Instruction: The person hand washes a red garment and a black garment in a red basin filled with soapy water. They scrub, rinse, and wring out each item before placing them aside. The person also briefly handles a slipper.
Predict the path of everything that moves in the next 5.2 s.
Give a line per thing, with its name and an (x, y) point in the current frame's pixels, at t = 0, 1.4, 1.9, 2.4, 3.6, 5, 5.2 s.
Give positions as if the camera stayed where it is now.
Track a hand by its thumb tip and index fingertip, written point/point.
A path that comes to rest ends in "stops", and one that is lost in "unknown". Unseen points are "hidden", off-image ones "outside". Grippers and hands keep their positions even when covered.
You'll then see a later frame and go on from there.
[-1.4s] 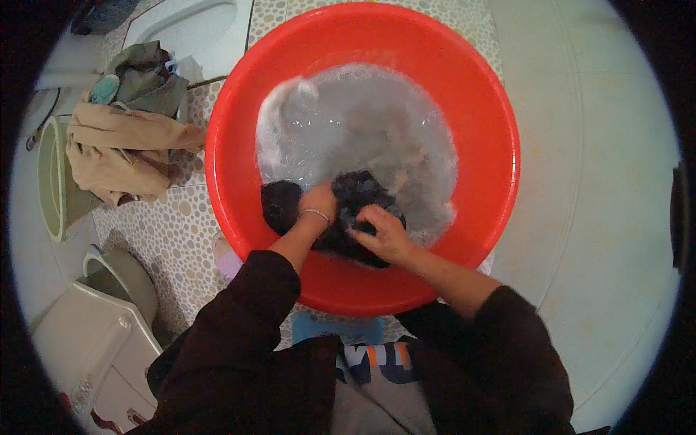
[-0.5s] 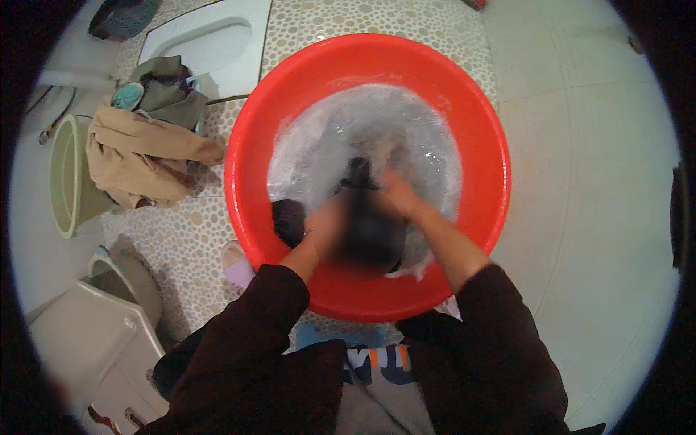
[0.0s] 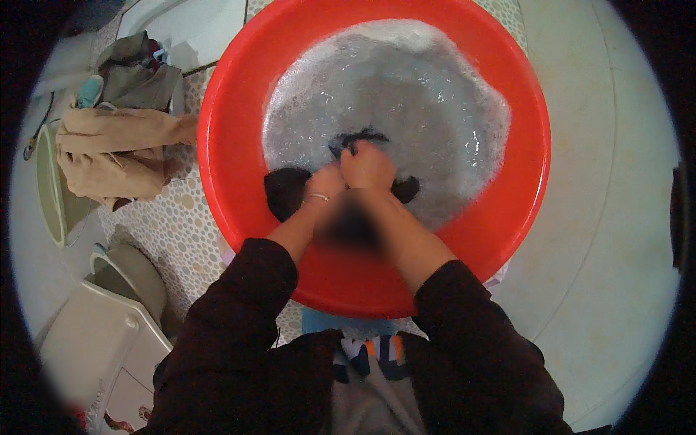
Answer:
black garment: (348, 207) (356, 205) (363, 201) (357, 204) (421, 177) (370, 213) (368, 207)
left hand: (340, 177)/(336, 177) (346, 183)/(343, 178) (346, 187)/(335, 175) (340, 181)/(336, 173) (381, 208)/(365, 141) (348, 158)/(346, 160) (345, 160)/(339, 157)
right hand: (347, 150)/(358, 150) (343, 125)/(354, 126) (377, 185)/(372, 168) (349, 136)/(354, 141) (502, 165)/(456, 127) (348, 174)/(366, 150) (335, 136)/(351, 123)

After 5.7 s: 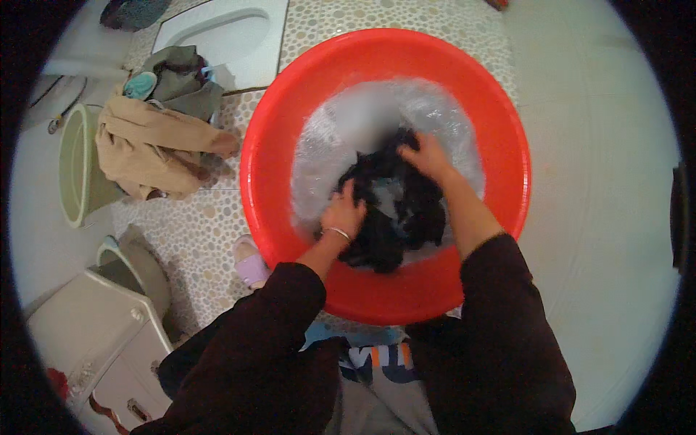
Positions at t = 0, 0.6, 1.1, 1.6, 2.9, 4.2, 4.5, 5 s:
black garment: (389, 207) (369, 224) (375, 190) (387, 218) (383, 214) (379, 228) (369, 237) (389, 192)
left hand: (364, 205)/(350, 180) (347, 195)/(339, 186) (355, 214)/(358, 188) (347, 241)/(368, 220) (357, 205)/(345, 177) (356, 225)/(354, 188) (355, 213)/(350, 210) (364, 195)/(364, 160)
right hand: (401, 151)/(411, 141) (356, 176)/(365, 174) (362, 111)/(375, 111) (421, 253)/(416, 239) (411, 191)/(421, 171) (398, 230)/(397, 206) (362, 194)/(375, 181) (410, 103)/(416, 96)

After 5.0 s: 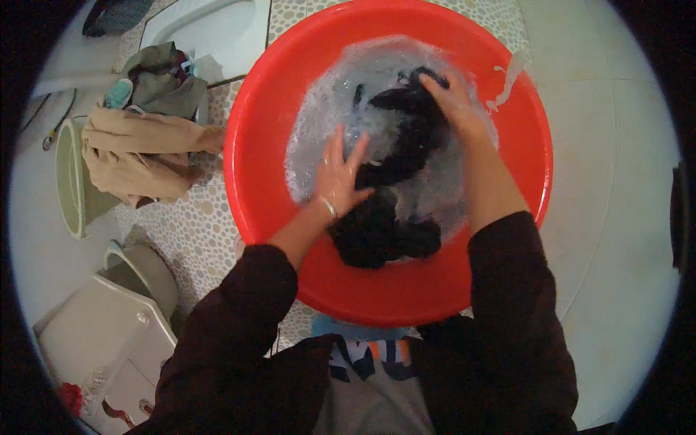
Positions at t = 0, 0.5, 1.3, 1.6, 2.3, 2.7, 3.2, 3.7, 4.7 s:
black garment: (394, 179) (378, 231) (396, 212) (381, 225) (371, 203) (376, 219) (385, 225) (406, 229) (395, 300)
left hand: (366, 184)/(365, 146) (348, 209)/(343, 207) (368, 237)/(356, 215) (353, 214)/(347, 210) (362, 221)/(359, 213) (354, 206)/(352, 196) (353, 210)/(350, 203) (388, 234)/(384, 214) (350, 276)/(335, 205)
right hand: (415, 80)/(422, 72) (368, 225)/(378, 219) (408, 148)/(419, 133) (386, 253)/(398, 240) (369, 123)/(387, 109) (390, 247)/(393, 225) (359, 184)/(377, 182) (439, 177)/(447, 166) (485, 272)/(466, 265)

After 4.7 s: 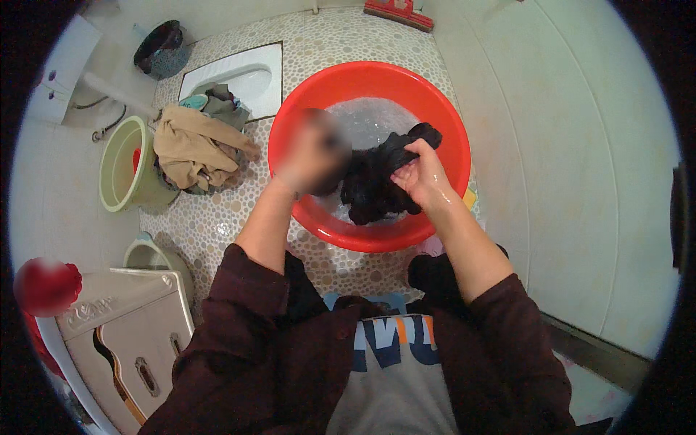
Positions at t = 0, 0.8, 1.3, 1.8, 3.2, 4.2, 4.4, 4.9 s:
black garment: (372, 176) (387, 150) (380, 171) (340, 156) (349, 173) (345, 155) (369, 145) (332, 153)
left hand: (345, 155)/(336, 124) (339, 159)/(344, 160) (357, 140)/(363, 139) (394, 115)/(385, 115) (354, 151)/(360, 146) (293, 120)/(316, 114) (321, 121)/(338, 119) (299, 110)/(332, 107)
right hand: (410, 143)/(403, 149) (423, 106)/(410, 112) (382, 147)/(378, 141) (385, 148)/(393, 124) (344, 158)/(357, 134) (398, 120)/(405, 122) (422, 102)/(435, 105) (364, 165)/(364, 141)

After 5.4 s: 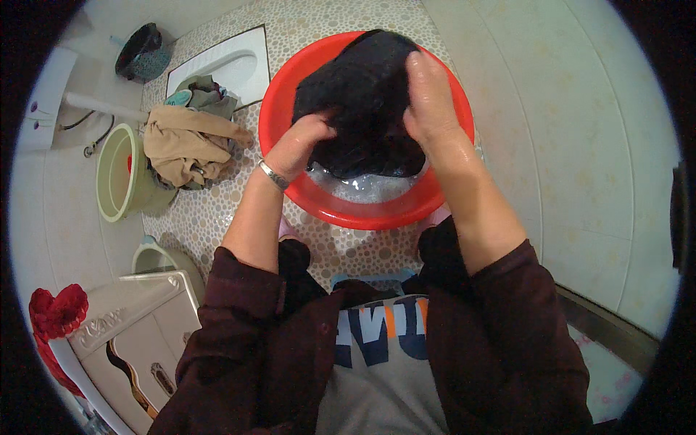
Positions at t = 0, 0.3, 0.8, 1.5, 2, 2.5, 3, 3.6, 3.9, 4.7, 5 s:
black garment: (361, 107) (366, 116) (341, 119) (350, 128) (357, 132) (337, 151) (376, 148) (374, 140) stops
pale lilac rag: (473, 204) (473, 204) (473, 204) (473, 204) (473, 204) (473, 204) (473, 204) (467, 213) (465, 210) (315, 260) (259, 215)
left hand: (327, 123)/(341, 106) (362, 125)/(363, 107) (305, 94)/(311, 84) (305, 104)/(304, 104) (323, 114)/(313, 110) (306, 94)/(316, 97) (314, 92)/(318, 91) (346, 147)/(340, 133) (339, 167)/(335, 159) (221, 204)/(225, 202) (257, 228)/(255, 228)
right hand: (407, 55)/(385, 49) (397, 70)/(381, 66) (362, 114)/(368, 89) (378, 104)/(383, 92) (384, 121)/(391, 107) (337, 138)/(331, 78) (342, 80)/(350, 94) (465, 208)/(480, 197) (456, 220)/(463, 217) (351, 194)/(334, 184) (278, 208)/(267, 192)

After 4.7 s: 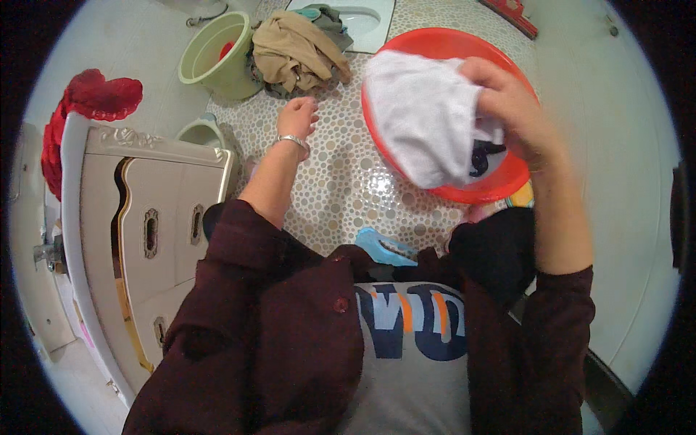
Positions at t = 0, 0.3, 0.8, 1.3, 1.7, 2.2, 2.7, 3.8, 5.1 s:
pale lilac rag: (426, 117) (338, 137) (337, 141) (398, 213) (310, 129) (354, 173) (388, 133) (457, 185) (425, 171)
pink slipper: (343, 160) (343, 160) (343, 160) (343, 160) (343, 160) (343, 160) (343, 160) (343, 160) (341, 108)
left hand: (312, 100)/(314, 102) (320, 149)/(316, 151) (368, 150)/(357, 125) (406, 195)/(410, 190) (331, 132)/(332, 115) (347, 154)/(348, 148) (350, 115)/(376, 102) (337, 99)/(340, 92) (322, 106)/(338, 100)
right hand: (463, 99)/(450, 91) (358, 130)/(355, 114) (372, 140)/(364, 128) (372, 141)/(364, 130) (371, 141)/(364, 131) (371, 135)/(363, 122) (413, 105)/(390, 106) (460, 177)/(450, 167) (440, 164)/(429, 149)

